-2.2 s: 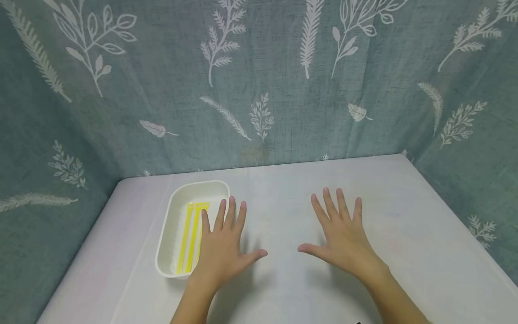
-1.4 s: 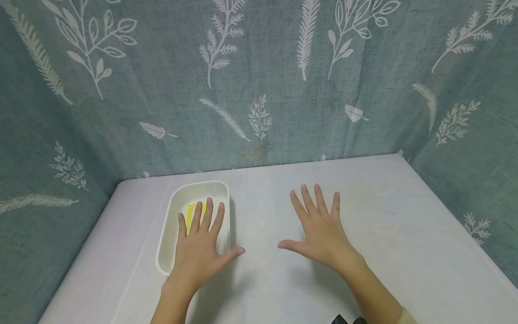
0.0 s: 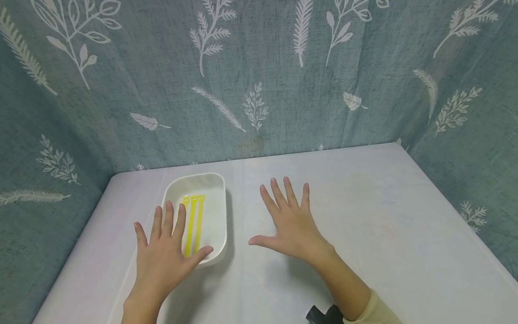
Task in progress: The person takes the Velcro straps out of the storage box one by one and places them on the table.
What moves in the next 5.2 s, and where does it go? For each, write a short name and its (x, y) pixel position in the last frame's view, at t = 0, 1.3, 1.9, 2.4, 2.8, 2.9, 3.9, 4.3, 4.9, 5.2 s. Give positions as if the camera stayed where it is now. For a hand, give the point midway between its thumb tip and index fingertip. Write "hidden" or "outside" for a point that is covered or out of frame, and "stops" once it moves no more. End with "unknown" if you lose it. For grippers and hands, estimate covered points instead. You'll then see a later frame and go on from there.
white plastic storage box: (193, 219) (193, 219) (193, 219) (191, 222) (190, 223) (190, 223) (198, 220) (203, 220) (212, 219) (215, 217)
yellow Velcro strap: (198, 227) (198, 227) (198, 227) (197, 229) (198, 230) (198, 230) (205, 228) (209, 227) (217, 226) (219, 225)
yellow Velcro strap: (190, 227) (190, 227) (190, 227) (189, 230) (189, 231) (190, 231) (196, 230) (200, 229) (208, 227) (210, 226)
left hand: (192, 226) (161, 243) (162, 241) (164, 238) (163, 238) (163, 239) (169, 241) (171, 241) (180, 240) (184, 238)

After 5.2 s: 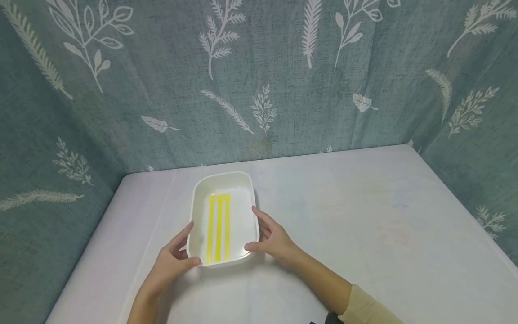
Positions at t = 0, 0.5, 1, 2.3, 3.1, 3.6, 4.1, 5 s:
white plastic storage box: (223, 219) (228, 218) (234, 217) (250, 214) (266, 212) (274, 213) (282, 213) (288, 216)
yellow Velcro strap: (227, 227) (232, 225) (236, 225) (250, 222) (264, 221) (272, 221) (279, 220) (284, 223)
yellow Velcro strap: (219, 228) (223, 227) (228, 226) (242, 223) (256, 221) (263, 221) (271, 221) (275, 224)
left hand: (193, 239) (198, 238) (203, 237) (218, 233) (234, 230) (241, 230) (250, 230) (255, 232)
right hand: (242, 225) (248, 225) (255, 225) (270, 223) (286, 223) (295, 223) (304, 224) (309, 226)

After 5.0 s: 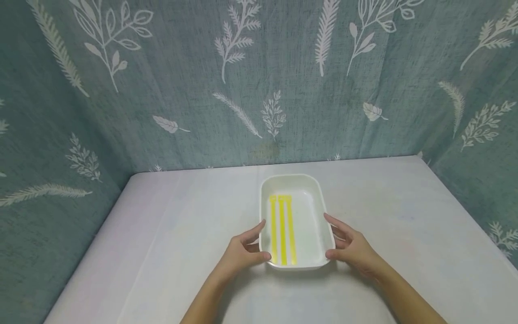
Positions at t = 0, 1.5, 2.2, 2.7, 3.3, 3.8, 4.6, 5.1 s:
right hand: (316, 233) (325, 213) (310, 199) (296, 188) (278, 178) (279, 173) (277, 182) (277, 189)

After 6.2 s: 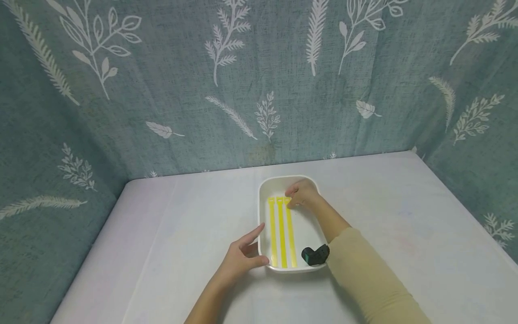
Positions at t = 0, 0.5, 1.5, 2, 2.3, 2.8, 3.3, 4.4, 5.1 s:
yellow Velcro strap: (291, 231) (291, 231) (296, 222) (296, 217) (294, 211) (293, 209) (293, 206) (351, 200) (371, 219)
right hand: (281, 201) (282, 203) (275, 195) (275, 187) (274, 180) (275, 172) (279, 170) (343, 160) (360, 184)

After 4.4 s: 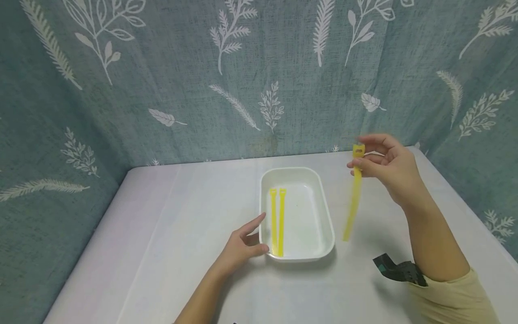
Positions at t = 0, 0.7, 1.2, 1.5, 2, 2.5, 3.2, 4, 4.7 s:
yellow Velcro strap: hidden (370, 206) (362, 215) (352, 215) (348, 212) (344, 216) (345, 217) (336, 209) (336, 209)
right hand: (348, 153) (363, 178) (347, 183) (340, 182) (334, 183) (327, 185) (327, 187) (326, 166) (300, 152)

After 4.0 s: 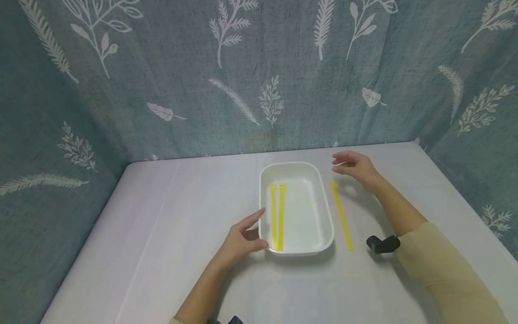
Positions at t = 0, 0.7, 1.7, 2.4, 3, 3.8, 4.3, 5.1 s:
right hand: (326, 162) (301, 147) (271, 158) (271, 180) (276, 185) (276, 189) stops

